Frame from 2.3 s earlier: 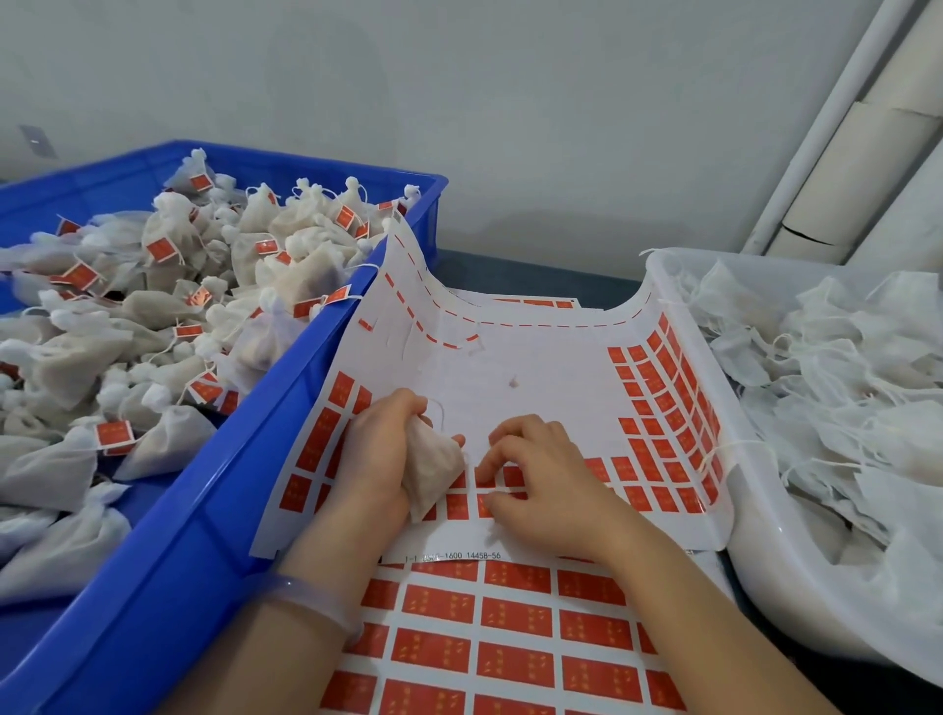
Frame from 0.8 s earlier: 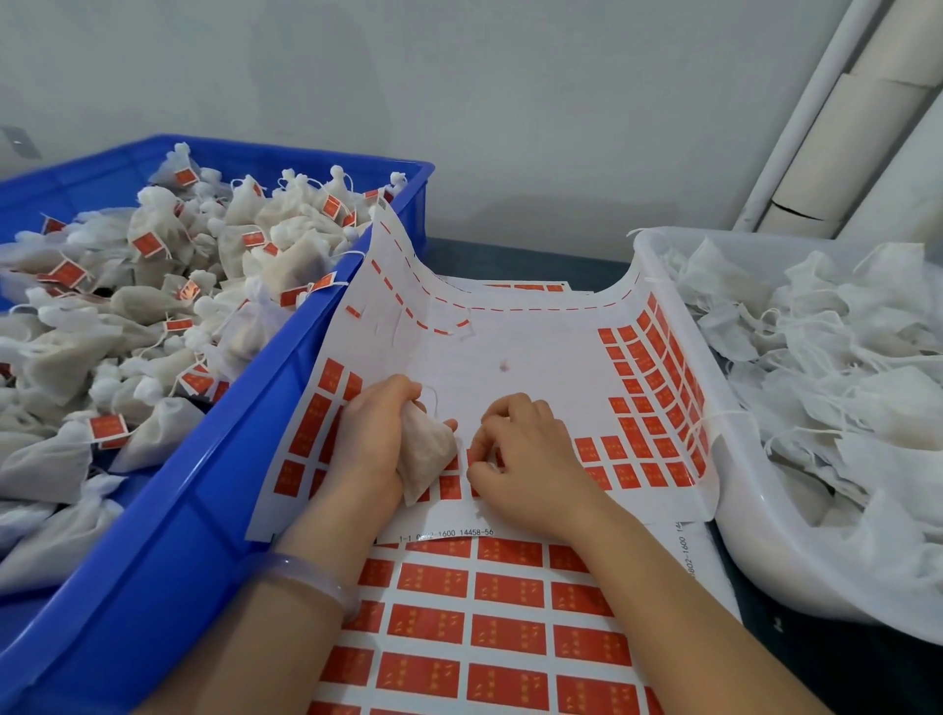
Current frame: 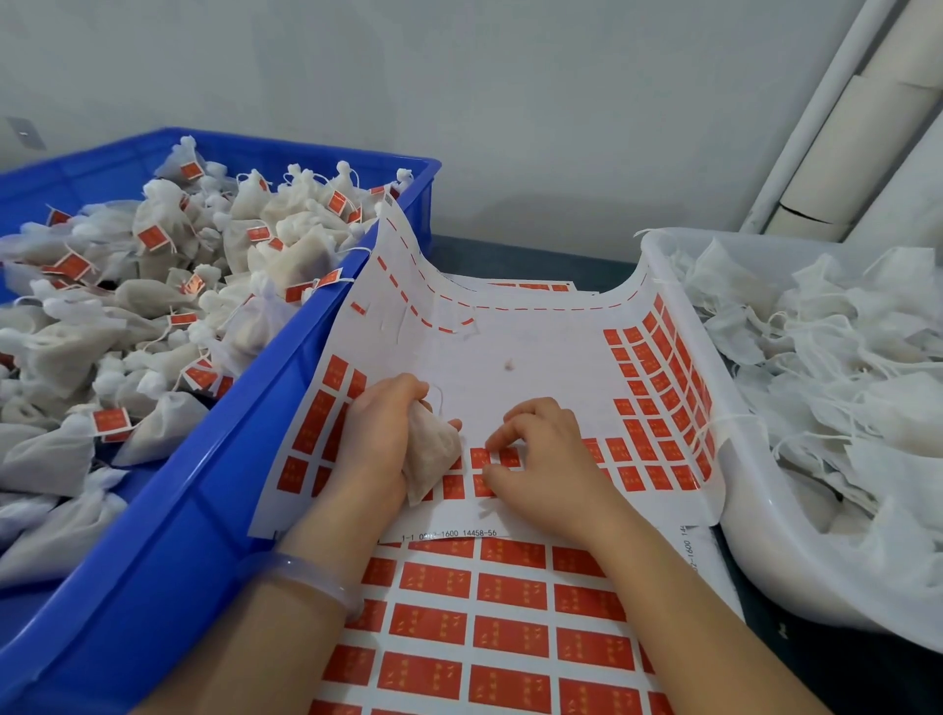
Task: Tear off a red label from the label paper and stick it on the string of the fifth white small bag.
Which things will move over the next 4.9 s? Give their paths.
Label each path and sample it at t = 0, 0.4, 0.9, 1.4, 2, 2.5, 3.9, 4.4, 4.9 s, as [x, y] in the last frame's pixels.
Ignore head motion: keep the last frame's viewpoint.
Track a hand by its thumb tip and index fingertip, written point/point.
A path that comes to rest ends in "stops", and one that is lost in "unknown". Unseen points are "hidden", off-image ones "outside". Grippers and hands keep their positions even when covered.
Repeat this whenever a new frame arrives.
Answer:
small white drawstring bag: [429, 448] [430, 449] [428, 448] [472, 450] [498, 480] [493, 508] [490, 520] stops
red label: [494, 458] [495, 458] [518, 422] [563, 400] [517, 466] [517, 488] [514, 409] stops
left hand: [425, 395]/[419, 413] [429, 398]/[424, 416] [420, 401]/[417, 416] [494, 389]/[480, 365] [478, 396]/[502, 383] [489, 400]/[499, 372] [530, 445]/[533, 371] [530, 450]/[540, 379] [536, 443]/[535, 370]
right hand: [479, 455]/[478, 440] [471, 440]/[473, 422] [520, 404]/[508, 410] [574, 377]/[562, 382] [511, 439]/[503, 450] [502, 453]/[502, 472] [511, 407]/[511, 409] [512, 401]/[510, 412] [515, 402]/[514, 404]

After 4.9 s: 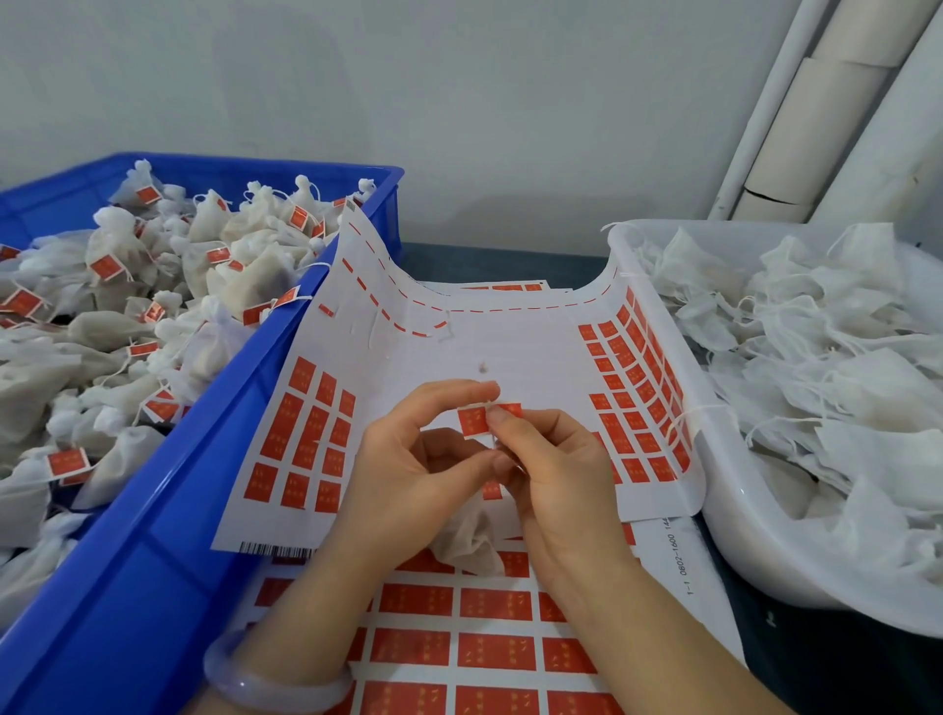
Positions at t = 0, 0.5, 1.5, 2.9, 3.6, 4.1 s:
left hand: [511, 450]/[502, 376] [473, 417]/[480, 400] [491, 421]/[493, 395] [480, 427]/[491, 390] [475, 421]/[475, 394] [478, 423]/[481, 411]
right hand: [487, 409]/[486, 411] [500, 414]/[495, 406] [493, 416]/[461, 424] [500, 411]/[469, 406] [498, 419]/[478, 407] [482, 410]/[483, 413]

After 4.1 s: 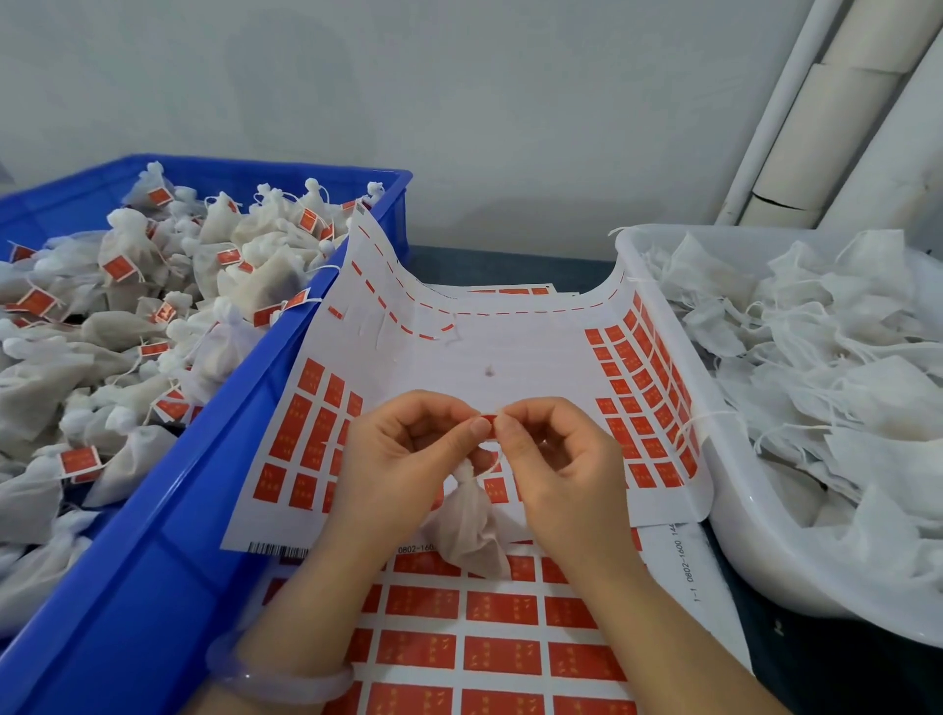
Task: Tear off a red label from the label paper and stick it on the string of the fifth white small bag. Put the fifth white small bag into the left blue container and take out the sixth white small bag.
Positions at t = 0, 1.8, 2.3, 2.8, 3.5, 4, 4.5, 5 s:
small white drawstring bag: [467, 528] [410, 364] [252, 274] [244, 309] stops
red label: [489, 423] [452, 324] hidden hidden hidden hidden hidden hidden
left hand: [485, 427]/[488, 415] [411, 368]/[411, 357] unknown
right hand: [490, 414]/[491, 417] [432, 338]/[445, 330] [279, 262]/[290, 289] [421, 236]/[435, 206] [714, 333]/[717, 325] [678, 322]/[688, 318] [697, 343]/[689, 344] [694, 313]/[701, 306]

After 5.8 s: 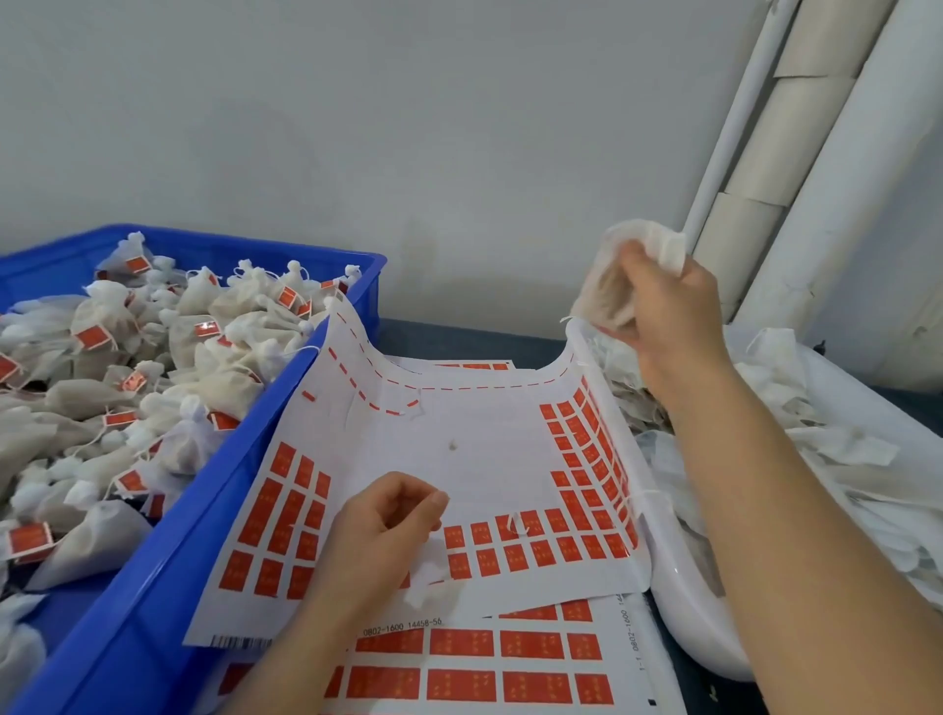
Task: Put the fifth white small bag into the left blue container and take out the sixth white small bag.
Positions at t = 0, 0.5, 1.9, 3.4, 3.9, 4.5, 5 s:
small white drawstring bag: [625, 273] [452, 523] [459, 543] [439, 551] [442, 532] [455, 530] [462, 544]
left hand: [442, 487]/[440, 494] [435, 477]/[442, 464] [410, 468]/[395, 474] [454, 504]/[469, 491] [427, 478]/[434, 469] [452, 522]/[439, 511] [443, 525]/[446, 513]
right hand: [622, 244]/[615, 261] [442, 482]/[435, 479] [454, 490]/[458, 494] [473, 485]/[466, 477] [479, 482]/[457, 482] [451, 495]/[430, 517] [457, 488]/[446, 506]

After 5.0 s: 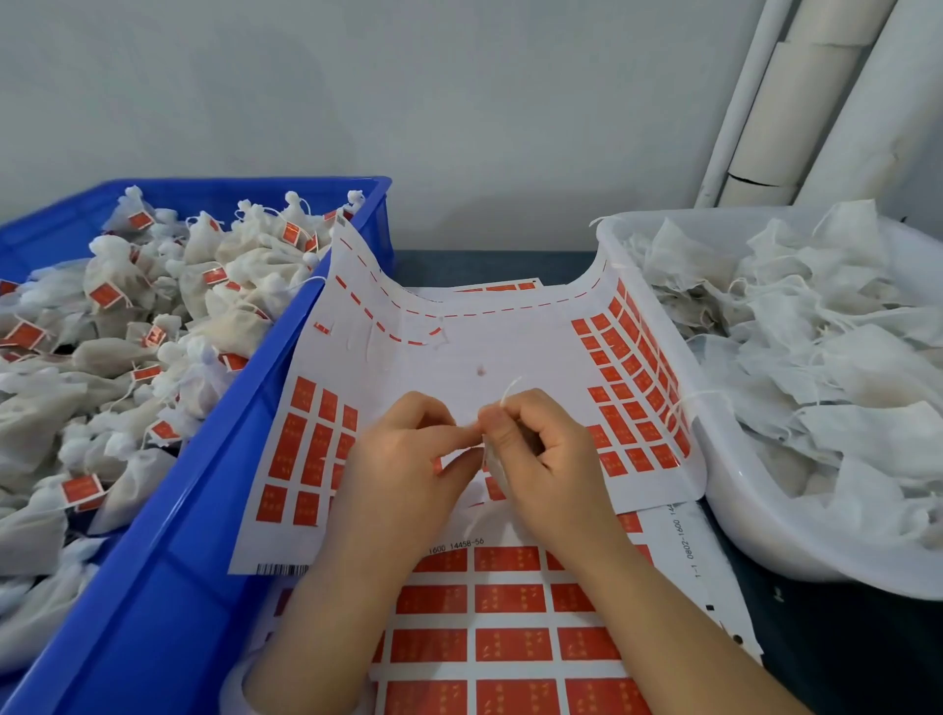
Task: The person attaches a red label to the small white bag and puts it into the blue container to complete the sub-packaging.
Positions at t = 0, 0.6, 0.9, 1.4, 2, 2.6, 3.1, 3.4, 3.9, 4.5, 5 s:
small white drawstring bag: [497, 464] [500, 473] [496, 470] [475, 462] [488, 458] [457, 480] [478, 488] [466, 477] [467, 476] [473, 485] [473, 482]
left hand: [476, 448]/[478, 436] [488, 463]/[480, 495] [484, 439]/[475, 445] [462, 437]/[461, 432] [451, 431]/[469, 426] [463, 400]/[481, 433] [508, 447]/[505, 447] [456, 428]/[487, 398] [473, 425]/[489, 426] [465, 428]/[484, 417] [461, 418]/[476, 425]
right hand: [484, 407]/[475, 427] [491, 406]/[478, 423] [510, 394]/[486, 412] [456, 432]/[454, 485] [465, 419]/[460, 443] [450, 430]/[437, 449] [497, 406]/[468, 417] [466, 432]/[439, 421] [459, 426]/[456, 436] [471, 426]/[477, 426] [464, 432]/[470, 430]

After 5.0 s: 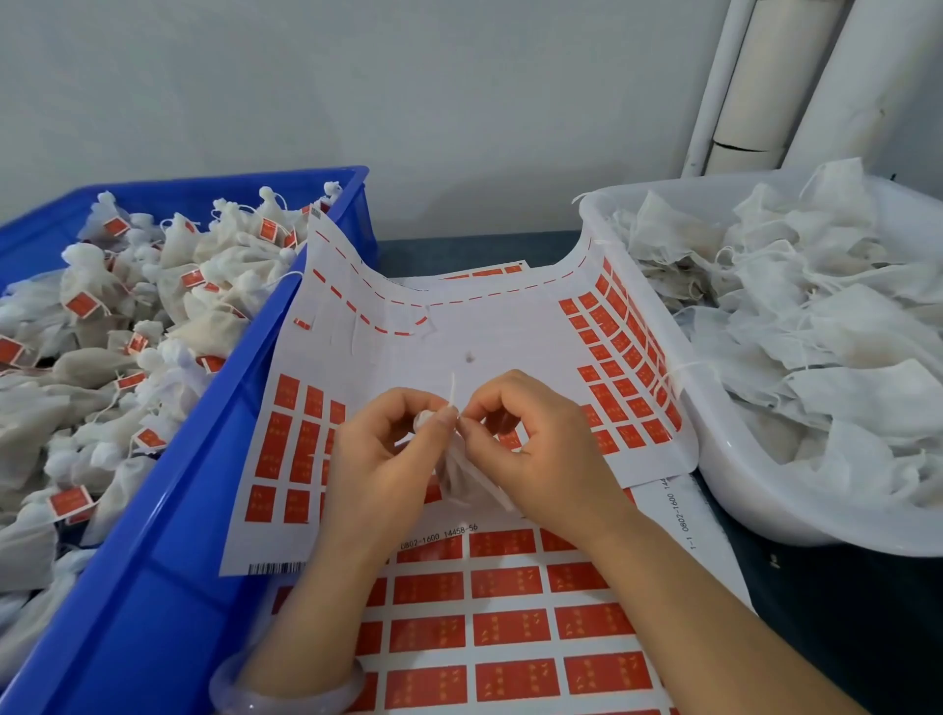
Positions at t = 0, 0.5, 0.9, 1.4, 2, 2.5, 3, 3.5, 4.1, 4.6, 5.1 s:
small white drawstring bag: [463, 469] [466, 469] [463, 459] [469, 464] [464, 461] [471, 464] [484, 466] [491, 467] [488, 464] [472, 469] [483, 476]
left hand: [447, 406]/[462, 412] [449, 407]/[459, 400] [444, 403]/[462, 412] [448, 409]/[478, 428] [457, 411]/[484, 430] [483, 429]/[482, 413] [502, 465]/[482, 413] [471, 435]/[460, 390] [474, 422]/[483, 399] [461, 428]/[470, 413] [477, 430]/[476, 418]
right hand: [450, 420]/[457, 417] [456, 418]/[460, 417] [464, 406]/[468, 408] [468, 411]/[461, 398] [460, 426]/[467, 431] [468, 402]/[469, 410] [470, 399]/[470, 399] [472, 397]/[476, 401] [476, 386]/[477, 389] [467, 401]/[434, 403] [475, 387]/[457, 400]

